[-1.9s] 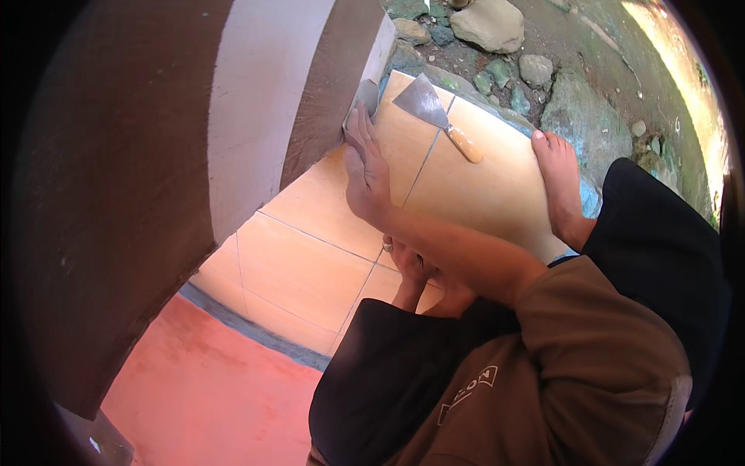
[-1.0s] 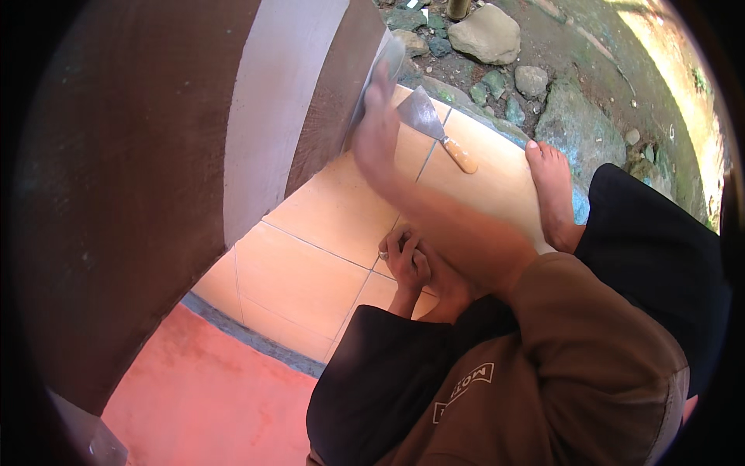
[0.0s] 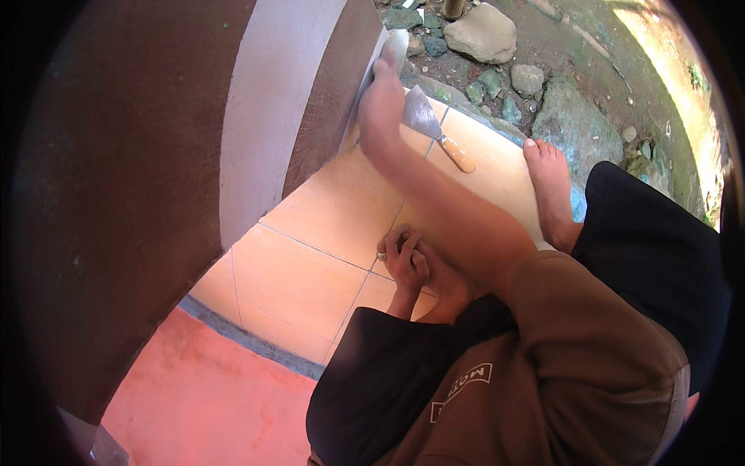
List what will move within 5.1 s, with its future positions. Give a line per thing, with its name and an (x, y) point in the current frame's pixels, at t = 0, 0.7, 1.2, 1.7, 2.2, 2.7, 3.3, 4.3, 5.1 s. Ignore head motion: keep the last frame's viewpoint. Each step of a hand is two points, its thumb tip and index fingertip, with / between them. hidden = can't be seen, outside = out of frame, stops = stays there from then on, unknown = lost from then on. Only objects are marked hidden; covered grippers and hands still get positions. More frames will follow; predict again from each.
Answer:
folded gray sandpaper: (395, 51) (368, 78) (373, 69) (375, 75) (387, 43) (397, 31) (399, 21) (392, 27) (351, 116)
right hand: (379, 67)/(374, 58) (357, 100)/(356, 78) (361, 81)/(360, 71) (365, 92)/(365, 79) (373, 64)/(369, 43) (384, 46)/(383, 30) (382, 48)/(381, 27) (361, 75)/(368, 44) (337, 157)/(341, 120)

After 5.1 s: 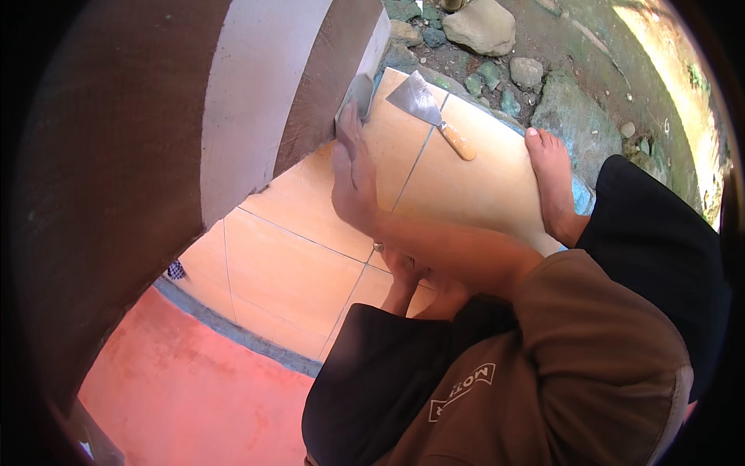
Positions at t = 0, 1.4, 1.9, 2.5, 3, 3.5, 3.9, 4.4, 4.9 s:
folded gray sandpaper: (356, 98) (380, 38) (383, 38) (389, 18) (402, 1) outside (394, 1) (398, 7) (400, 8)
right hand: (340, 139)/(345, 102) (367, 71)/(371, 52) (372, 50)/(350, 54) (384, 29)/(357, 50) (406, 6)/(389, 29) (397, 2)/(386, 25) (403, 8)/(395, 30) (410, 15)/(401, 40) (406, 19)/(404, 44)

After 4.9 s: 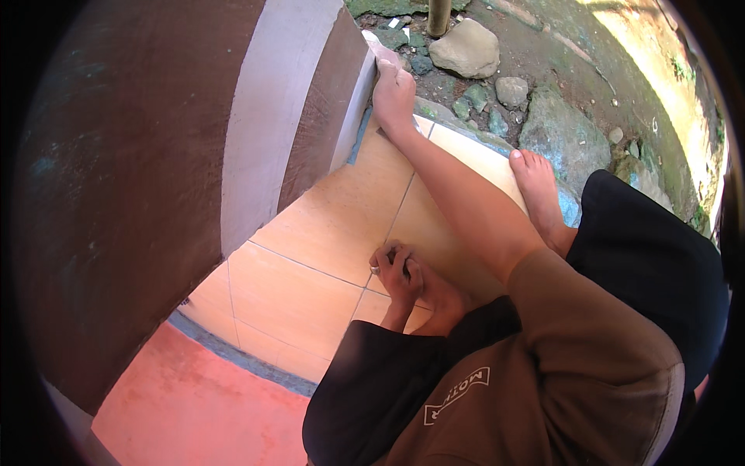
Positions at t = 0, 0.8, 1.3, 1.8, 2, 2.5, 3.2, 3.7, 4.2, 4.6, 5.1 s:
folded gray sandpaper: (377, 47) (355, 28) (376, 54) (374, 41) (344, 30) (342, 25) (392, 63) (366, 201) stops
putty knife with wooden handle: (383, 133) (383, 133) (383, 133) (383, 133) (383, 133) (383, 133) (383, 133) (383, 133) (416, 85) (425, 73) (427, 78)
left hand: (408, 262)/(412, 250) (405, 261)/(407, 250) (409, 260)/(411, 249) (411, 261)/(415, 249) (399, 262)/(401, 250) (403, 260)/(405, 249) (410, 258)/(413, 247) (209, 326)/(197, 322) unknown
right hand: (384, 58)/(383, 81) (365, 47)/(361, 77) (384, 55)/(377, 71) (384, 47)/(383, 72) (356, 55)/(348, 84) (355, 50)/(353, 80) (390, 66)/(391, 82) (381, 223)/(376, 213) (417, 73)/(419, 70) (436, 93)/(433, 94) (435, 85)/(436, 84)

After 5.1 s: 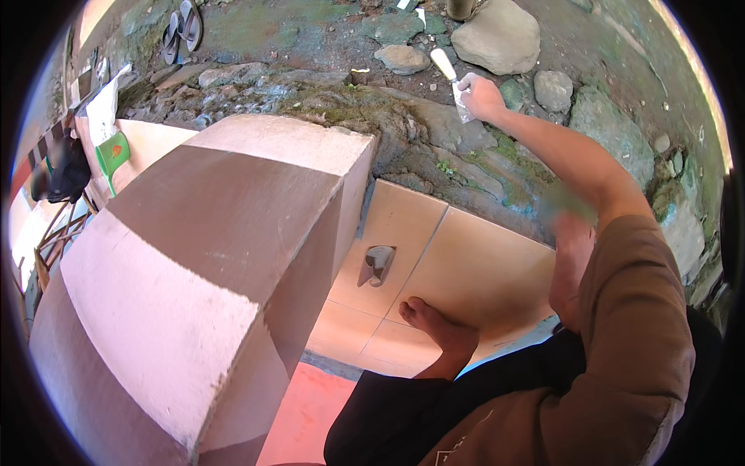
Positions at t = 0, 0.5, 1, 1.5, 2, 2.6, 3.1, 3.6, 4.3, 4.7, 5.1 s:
folded gray sandpaper: (376, 266) (376, 266) (376, 266) (326, 285) (350, 272) (371, 175) (389, 129) (352, 175) (388, 141) (383, 150) (383, 147)
putty knife with wooden handle: (454, 85) (404, 287) (348, 299) stops
left hand: outside/(196, 461) outside outside (204, 371)/(189, 380) (199, 329)/(189, 336) outside/(166, 465) outside outside outside outside outside
right hand: (464, 89)/(466, 86) (412, 303)/(409, 295) (373, 294)/(364, 290) (342, 282)/(329, 280) (354, 276)/(354, 259) (369, 183)/(382, 149) (369, 140)/(367, 118) (347, 176)/(355, 149) (370, 150)/(371, 138) (366, 157)/(370, 139) (371, 159)/(378, 138)

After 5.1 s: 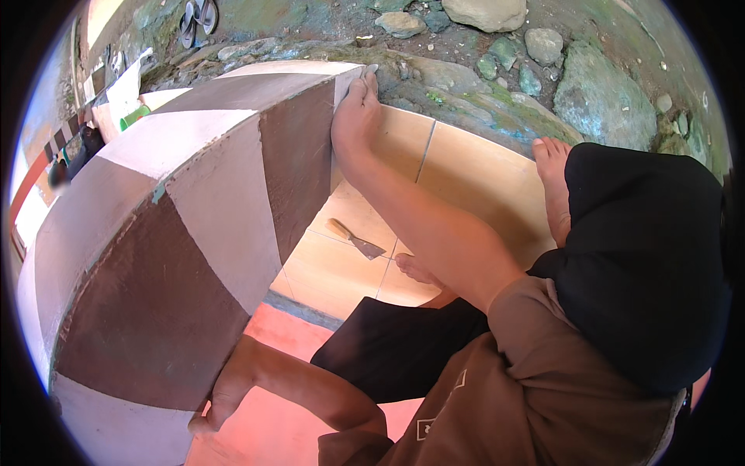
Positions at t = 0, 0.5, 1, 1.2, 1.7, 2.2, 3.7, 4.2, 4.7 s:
folded gray sandpaper: (369, 76) (357, 80) (330, 100) (376, 66) (343, 68) (333, 100) (365, 85) (351, 100) (357, 110)
left hand: (181, 418)/(181, 395) (183, 421)/(176, 395) (184, 430)/(167, 402) (182, 415)/(168, 390) (185, 422)/(170, 391) (186, 422)/(182, 392) (183, 402)/(181, 383) (184, 404)/(172, 380) (179, 405)/(165, 380)
right hand: (360, 85)/(369, 76) (356, 86)/(355, 74) (332, 109)/(332, 92) (356, 78)/(356, 69) (337, 82)/(332, 69) (331, 107)/(329, 89) (357, 98)/(352, 103) (352, 104)/(346, 118) (352, 107)/(368, 104)

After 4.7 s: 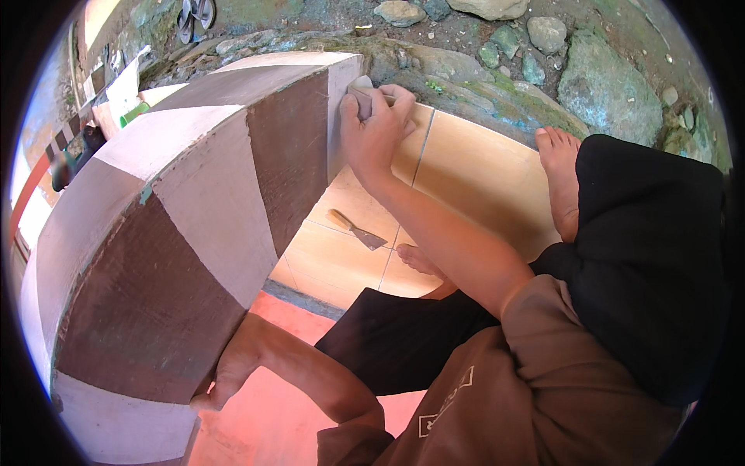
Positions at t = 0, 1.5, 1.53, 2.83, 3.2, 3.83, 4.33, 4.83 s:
folded gray sandpaper: (362, 97) (370, 87) (367, 88) (361, 91) (361, 90) (353, 94) (363, 81) (347, 93)
left hand: (177, 395)/(163, 370) (180, 386)/(163, 369) (180, 386)/(163, 369) (184, 380)/(167, 362) (185, 386)/(171, 372) stops
right hand: (357, 93)/(374, 90) (376, 63)/(388, 66) (377, 62)/(389, 64) (371, 58)/(380, 61) (372, 58)/(378, 62) (364, 63)/(372, 67) (373, 53)/(380, 57) (361, 67)/(368, 66)

